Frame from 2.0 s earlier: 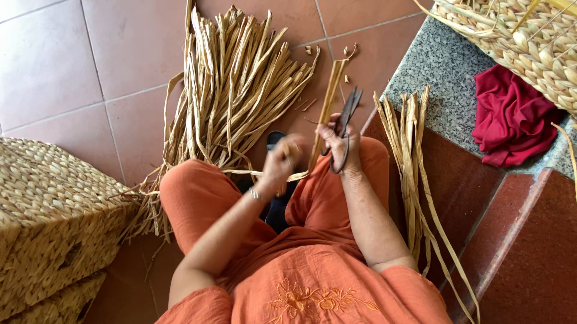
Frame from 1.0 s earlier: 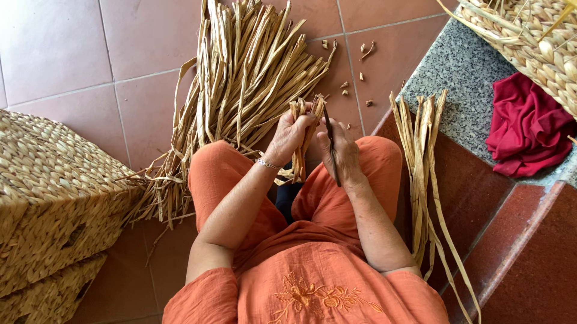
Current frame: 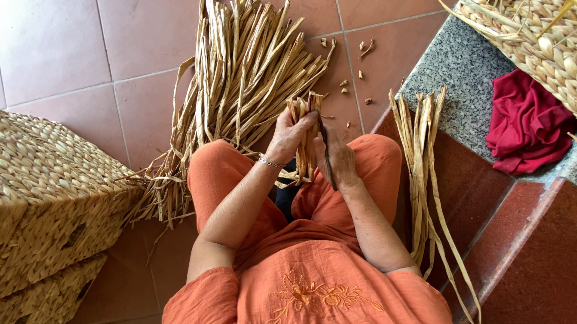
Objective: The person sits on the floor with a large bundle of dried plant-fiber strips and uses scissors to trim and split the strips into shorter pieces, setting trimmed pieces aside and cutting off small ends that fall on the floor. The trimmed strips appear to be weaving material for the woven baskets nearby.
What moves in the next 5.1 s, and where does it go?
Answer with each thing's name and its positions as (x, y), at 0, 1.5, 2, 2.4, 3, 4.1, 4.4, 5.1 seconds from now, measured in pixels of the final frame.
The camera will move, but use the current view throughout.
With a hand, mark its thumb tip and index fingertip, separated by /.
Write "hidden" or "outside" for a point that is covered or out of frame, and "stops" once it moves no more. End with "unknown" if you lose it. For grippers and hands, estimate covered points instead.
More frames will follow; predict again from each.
metal scissors: (325, 144) (325, 142) (325, 140) (348, 126) (341, 118) (317, 133) (311, 138) (322, 139)
bunch of dried fiber strips: (305, 144) (290, 146) (288, 147) (280, 143) (254, 135) (288, 133) (286, 130) (287, 154)
left hand: (314, 114)/(312, 111) (314, 115)/(313, 118) (315, 117)/(310, 124) (307, 106)/(296, 109) (260, 100)/(248, 93) (294, 96)/(295, 85) (291, 91)/(296, 89) (310, 115)/(310, 115)
right hand: (319, 138)/(322, 123) (320, 134)/(317, 128) (322, 134)/(317, 134) (362, 114)/(335, 125) (351, 108)/(328, 119) (306, 142)/(303, 135) (300, 144)/(300, 134) (317, 132)/(312, 125)

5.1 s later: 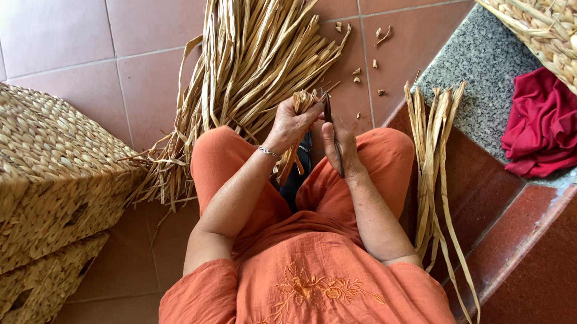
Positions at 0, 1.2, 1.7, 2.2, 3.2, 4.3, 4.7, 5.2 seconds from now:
metal scissors: (332, 131) (346, 120) (346, 122) (470, 102) (517, 239) (350, 145) (347, 124) (343, 125)
bunch of dried fiber strips: (294, 144) (297, 146) (313, 150) (370, 112) (389, 177) (272, 151) (274, 153) (277, 157)
left hand: (321, 105)/(320, 105) (324, 107)/(320, 101) (332, 139)/(328, 85) (325, 132)/(321, 128) (308, 65)/(311, 71) (280, 48)/(278, 49) (306, 79)/(304, 74) (308, 85)/(316, 86)
right hand: (327, 123)/(321, 115) (337, 115)/(329, 117) (326, 124)/(327, 117) (462, 84)/(448, 85) (508, 246)/(489, 234) (326, 167)/(337, 120) (338, 129)/(335, 104) (331, 121)/(331, 109)

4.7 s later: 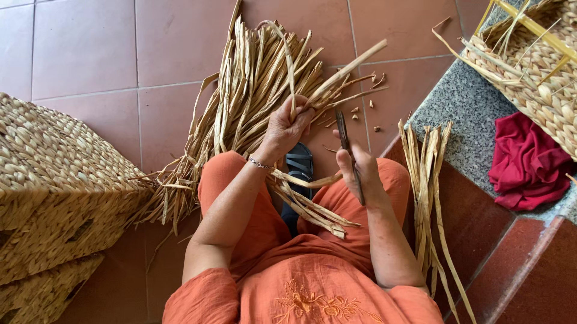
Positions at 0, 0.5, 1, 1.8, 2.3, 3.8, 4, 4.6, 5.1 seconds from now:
metal scissors: (347, 151) (344, 152) (343, 157) (365, 152) (374, 153) (382, 157) (378, 154) (368, 145) (364, 154)
bunch of dried fiber strips: (279, 176) (284, 179) (286, 178) (293, 177) stops
left hand: (311, 113)/(309, 108) (313, 117)/(319, 119) (316, 124)/(319, 123) (318, 141)/(319, 140) (311, 128)/(318, 115) (319, 139)/(324, 146) (326, 143)/(330, 150) (330, 143)/(332, 150) (314, 134)/(316, 142)
right hand: (340, 154)/(336, 134) (333, 147)/(332, 138) (330, 155)/(336, 135) (367, 148)/(355, 133) (374, 148)/(359, 144) (381, 152)/(368, 153) (390, 146)/(363, 151) (388, 136)/(357, 136) (374, 146)/(351, 139)

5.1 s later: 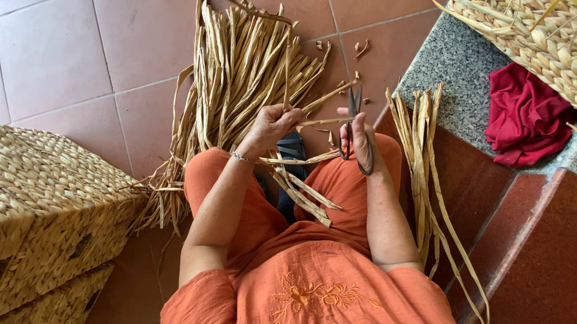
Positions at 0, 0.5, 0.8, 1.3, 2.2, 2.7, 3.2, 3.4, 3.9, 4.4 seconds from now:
metal scissors: (354, 124) (357, 124) (352, 125) (353, 114) (393, 120) (572, 239) outside outside (500, 254) (389, 168)
bunch of dried fiber strips: (277, 162) (272, 163) (273, 166) (274, 165) (332, 130) (443, 137) (480, 220) (435, 228) (425, 196) (425, 196)
left hand: (299, 111)/(303, 119) (296, 118)/(293, 130) (302, 130)/(295, 139) (304, 132)/(298, 139) (307, 136)/(316, 124) (327, 78)/(329, 69) (426, 133)/(424, 130) (414, 154)/(421, 150) (398, 143)/(413, 127) (275, 122)/(265, 108)
right hand: (363, 115)/(339, 111) (365, 115)/(343, 125) (340, 125)/(348, 101) (350, 111)/(340, 118) (379, 110)/(373, 116) outside outside outside (495, 243)/(490, 225) (381, 162)/(372, 154)

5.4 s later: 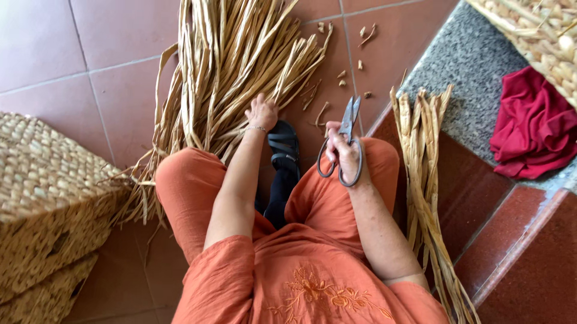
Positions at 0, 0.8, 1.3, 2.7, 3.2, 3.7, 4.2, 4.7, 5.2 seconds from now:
metal scissors: (345, 137) (359, 120) (371, 128) (329, 152) (331, 151) (346, 145) (339, 151) (346, 152) (345, 149)
bunch of dried fiber strips: (275, 95) (299, 104) (314, 147) (283, 134) (287, 136) (290, 137) (297, 143) (303, 156) (296, 147)
left hand: (280, 104)/(278, 102) (299, 113)/(301, 111) (302, 131)/(308, 116) (300, 131)/(300, 127) (301, 133)/(302, 130) (304, 138)/(306, 133) (307, 140)/(316, 121) (318, 157)/(322, 142) (309, 146)/(310, 141)
right hand: (333, 131)/(327, 128) (358, 108)/(347, 101) (347, 121)/(349, 118) (326, 150)/(315, 129) (326, 147)/(318, 141) (349, 145)/(329, 139) (320, 144)/(324, 138) (330, 145)/(328, 140) (336, 146)/(326, 138)

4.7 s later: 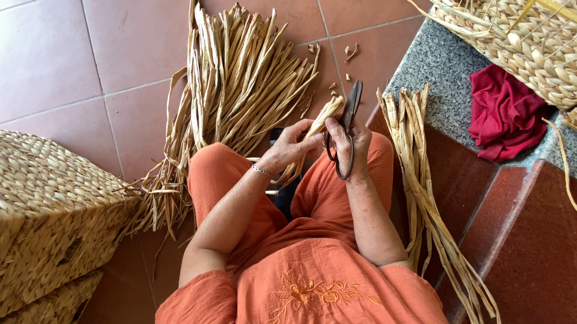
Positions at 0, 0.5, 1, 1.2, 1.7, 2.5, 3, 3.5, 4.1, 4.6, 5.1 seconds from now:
metal scissors: (346, 126) (345, 126) (334, 136) (334, 136) (338, 134) (340, 139) (335, 142) (334, 143) (335, 141) (343, 133) (345, 131)
bunch of dried fiber strips: (308, 137) (302, 130) (296, 131) (296, 130) (298, 133) (301, 133) (300, 132) (299, 133) (301, 134) (310, 138) (312, 141)
left hand: (322, 137)/(324, 128) (314, 127)/(314, 124) (310, 125)/(308, 124) (309, 126)/(306, 125) (312, 130)/(310, 128) (319, 134)/(304, 109) (315, 128)/(317, 126) (314, 130)/(313, 125) (315, 133)/(315, 130) (315, 126)/(316, 128) (314, 127)/(321, 133)
right hand: (332, 121)/(330, 118) (337, 122)/(328, 119) (331, 129)/(323, 130) (329, 128)/(322, 135) (339, 125)/(325, 137) (336, 133)/(327, 133) (332, 136)/(320, 130) (331, 134)/(323, 142) (338, 131)/(323, 139) (327, 129)/(327, 131) (329, 128)/(330, 124)

